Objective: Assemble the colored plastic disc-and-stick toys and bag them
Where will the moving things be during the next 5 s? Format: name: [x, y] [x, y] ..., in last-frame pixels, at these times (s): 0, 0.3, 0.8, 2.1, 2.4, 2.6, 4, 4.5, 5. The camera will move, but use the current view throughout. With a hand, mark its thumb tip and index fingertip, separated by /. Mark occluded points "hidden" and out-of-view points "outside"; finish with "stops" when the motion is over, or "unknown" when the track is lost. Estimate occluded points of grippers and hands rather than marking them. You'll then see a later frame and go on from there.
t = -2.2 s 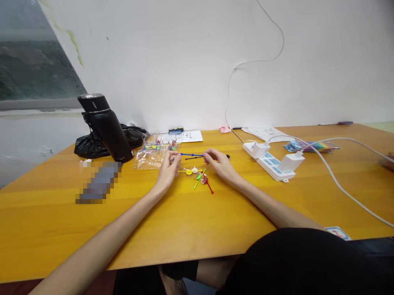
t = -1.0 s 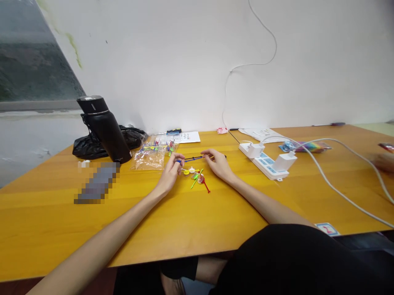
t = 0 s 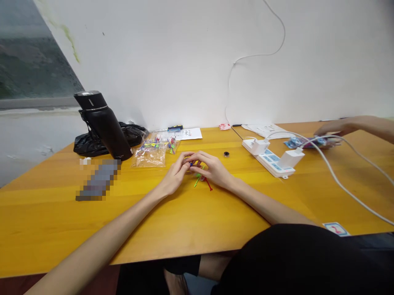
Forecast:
blue plastic disc: [190, 164] [195, 159] [214, 144] [218, 155] stops
yellow plastic stick: [188, 168] [188, 168] [189, 168] [187, 155] [191, 162] [192, 163] [189, 159] [192, 153] [198, 140]
yellow plastic disc: [188, 169] [188, 169] [187, 170] [188, 160] [190, 163] [190, 164] hidden [172, 160] hidden
left hand: [191, 163]/[196, 155] [189, 161]/[195, 155] [191, 169]/[194, 166] [191, 159]/[188, 158] [193, 161]/[191, 161] [193, 159]/[192, 161] [187, 157]/[185, 162] [184, 155]/[182, 158] [184, 157]/[186, 161]
right hand: [192, 168]/[188, 164] [195, 162]/[192, 158] [214, 148]/[212, 142] [193, 167]/[193, 166] [193, 169]/[189, 156] [194, 169]/[191, 159] [200, 156]/[195, 157] [205, 149]/[204, 156] [210, 143]/[208, 149]

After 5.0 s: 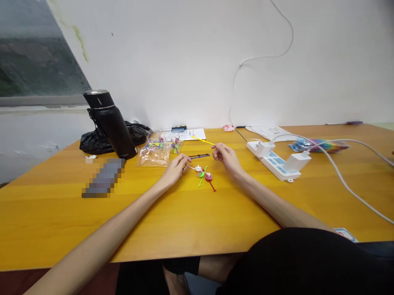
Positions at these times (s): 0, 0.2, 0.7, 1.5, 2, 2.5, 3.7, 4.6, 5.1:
yellow plastic stick: [203, 141] [201, 143] [199, 160] stops
yellow plastic disc: hidden hidden hidden [193, 161] [208, 152] [218, 156] hidden hidden hidden
white plastic disc: [199, 169] [199, 169] [199, 169] [199, 169] [199, 169] [199, 169] [193, 162] [198, 162] [199, 165]
left hand: [188, 158]/[190, 162] [191, 161]/[192, 165] [193, 165]/[195, 169] [195, 164]/[196, 160] [192, 160]/[198, 160] [198, 170]/[205, 167] [193, 161]/[194, 159] [200, 165]/[195, 161] [201, 169]/[197, 164]
right hand: [215, 144]/[212, 150] [214, 145]/[210, 151] [208, 155]/[209, 163] [200, 163]/[195, 157] [207, 156]/[210, 154] [221, 158]/[219, 154] [204, 162]/[200, 160] [200, 164]/[196, 158] [200, 166]/[200, 167]

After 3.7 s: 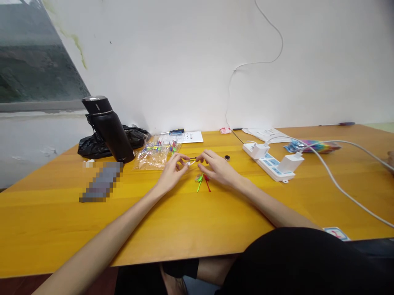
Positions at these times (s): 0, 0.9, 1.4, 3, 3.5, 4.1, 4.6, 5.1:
white plastic stick: [191, 163] [196, 164] [197, 168] [192, 159] [192, 158] [200, 147] [193, 157] [195, 160]
white plastic disc: [190, 164] [194, 164] [195, 167] [182, 165] [176, 163] [179, 167] [182, 170] [185, 173]
left hand: [190, 163]/[191, 161] [196, 167]/[192, 163] [198, 171]/[194, 166] [188, 163]/[187, 164] [185, 157]/[184, 162] [184, 159]/[184, 163] [190, 169]/[192, 171] [192, 174]/[195, 176]
right hand: [200, 164]/[197, 162] [197, 166]/[193, 161] [197, 168]/[197, 169] [199, 161]/[196, 162] [203, 154]/[203, 161] [208, 149]/[206, 154] [204, 156]/[205, 162] [206, 159]/[205, 160]

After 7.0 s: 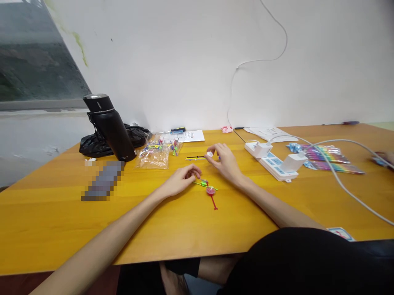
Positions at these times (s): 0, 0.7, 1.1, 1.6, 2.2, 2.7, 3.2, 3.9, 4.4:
white plastic disc: [209, 154] [210, 166] hidden hidden hidden hidden hidden hidden hidden
green plastic stick: [206, 185] [204, 184] [197, 166] [196, 168] [195, 162] [197, 169] [196, 171] [196, 172] [188, 167]
green plastic disc: [204, 184] [203, 182] [196, 165] [197, 164] [195, 162] [196, 167] [194, 169] [187, 167] [183, 167]
left hand: [196, 176]/[202, 174] [203, 183]/[206, 181] [197, 166]/[195, 168] [196, 164]/[195, 161] [196, 164]/[197, 168] [200, 170]/[200, 171] [201, 173]/[202, 174] [199, 178]/[198, 178] [189, 161]/[189, 167]
right hand: [207, 156]/[208, 155] [208, 168]/[209, 167] [208, 162]/[207, 160] [199, 169]/[194, 164] [198, 166]/[195, 163] [198, 168]/[199, 169] [198, 172]/[199, 173] [196, 173]/[198, 177] [198, 166]/[194, 168]

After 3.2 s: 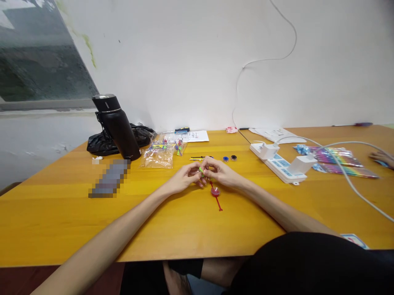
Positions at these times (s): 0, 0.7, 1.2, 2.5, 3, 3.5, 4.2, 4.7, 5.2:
green plastic stick: [203, 171] [201, 173] [194, 166] [202, 151] [202, 152] [201, 152] [201, 157] stops
green plastic disc: [201, 169] [194, 167] [189, 167] hidden [190, 166] stops
left hand: [206, 174]/[207, 174] [204, 178]/[203, 178] [194, 161]/[193, 167] [195, 161]/[194, 166] [196, 168]/[197, 168] [197, 168]/[198, 169] [197, 169]/[198, 169] [198, 169]/[199, 169] [195, 170]/[198, 165]
right hand: [203, 172]/[204, 174] [201, 173]/[203, 177] [202, 166]/[199, 168] [215, 154]/[214, 155] stops

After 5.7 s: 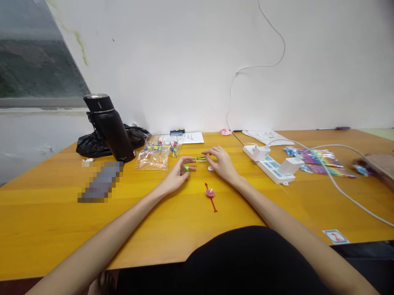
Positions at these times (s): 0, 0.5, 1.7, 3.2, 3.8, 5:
green plastic disc: [187, 168] [190, 172] [237, 159] stops
red disc-and-stick toy: [210, 193] [210, 193] [210, 193] [196, 161] [197, 164] [198, 177]
left hand: [191, 174]/[194, 162] [191, 178]/[196, 158] [200, 185]/[207, 178] [195, 164]/[196, 159] [198, 167]/[199, 165] [202, 183]/[197, 181]
right hand: [206, 157]/[201, 156] [192, 175]/[186, 171] [236, 161]/[235, 158] [202, 166]/[196, 159] [199, 167]/[196, 164] [199, 177]/[199, 180]

